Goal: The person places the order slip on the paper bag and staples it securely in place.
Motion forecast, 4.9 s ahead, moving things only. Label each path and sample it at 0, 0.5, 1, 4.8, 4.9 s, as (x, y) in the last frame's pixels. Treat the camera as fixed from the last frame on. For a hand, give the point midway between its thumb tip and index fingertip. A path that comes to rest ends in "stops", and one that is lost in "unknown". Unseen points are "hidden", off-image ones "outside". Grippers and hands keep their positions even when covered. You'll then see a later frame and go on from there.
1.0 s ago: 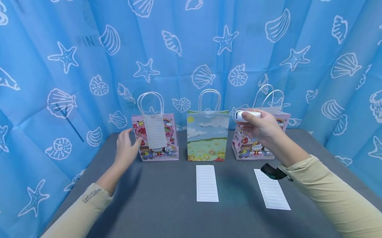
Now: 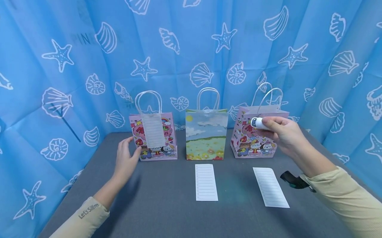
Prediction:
small white stapler: (260, 123) (275, 128) (287, 133) (293, 168) (293, 168)
left hand: (140, 142) (145, 147) (150, 150) (185, 172) (185, 172)
right hand: (265, 120) (277, 122) (287, 125) unknown

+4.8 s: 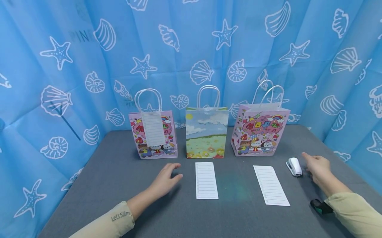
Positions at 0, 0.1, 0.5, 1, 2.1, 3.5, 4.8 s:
left hand: (185, 171) (186, 170) (187, 170) (188, 168) (191, 170) (197, 170) unknown

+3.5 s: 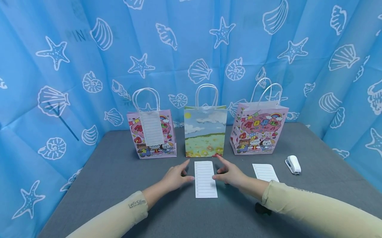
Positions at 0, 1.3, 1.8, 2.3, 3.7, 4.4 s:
white lined order slip: (205, 179) (205, 180) (206, 180) (205, 180) (207, 162) (209, 154)
right hand: (219, 166) (214, 170) (213, 172) (215, 166) (219, 144) (221, 137)

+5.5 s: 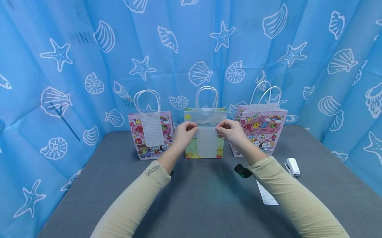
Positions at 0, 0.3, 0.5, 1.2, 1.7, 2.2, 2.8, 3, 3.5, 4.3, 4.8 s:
white lined order slip: (207, 142) (206, 139) (205, 137) (205, 131) stops
left hand: (202, 127) (202, 122) (202, 120) (199, 114) (200, 109) (203, 113) stops
right hand: (220, 128) (220, 124) (219, 122) (219, 117) (219, 114) (220, 110) (218, 112) (219, 112) (219, 112) (257, 117) (279, 120)

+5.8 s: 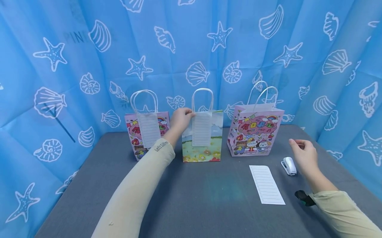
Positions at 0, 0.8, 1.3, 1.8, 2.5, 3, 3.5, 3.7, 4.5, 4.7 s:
small white stapler: (289, 166) (289, 166) (288, 165) (287, 165) (284, 156) (277, 152) (267, 149) (263, 146) (250, 139) (246, 140)
right hand: (299, 141) (301, 157) unknown

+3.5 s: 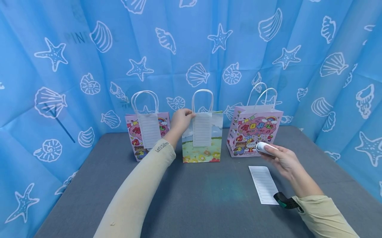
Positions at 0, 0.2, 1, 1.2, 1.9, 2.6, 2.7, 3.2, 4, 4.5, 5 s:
small white stapler: (267, 149) (263, 146) (250, 140) (245, 140) (238, 137) (230, 129) (227, 126) (217, 118) (202, 110) stops
right hand: (267, 144) (266, 140) (257, 132) (250, 132) (244, 129) (231, 127) (229, 126) (217, 119) (203, 113) (202, 115) (201, 116)

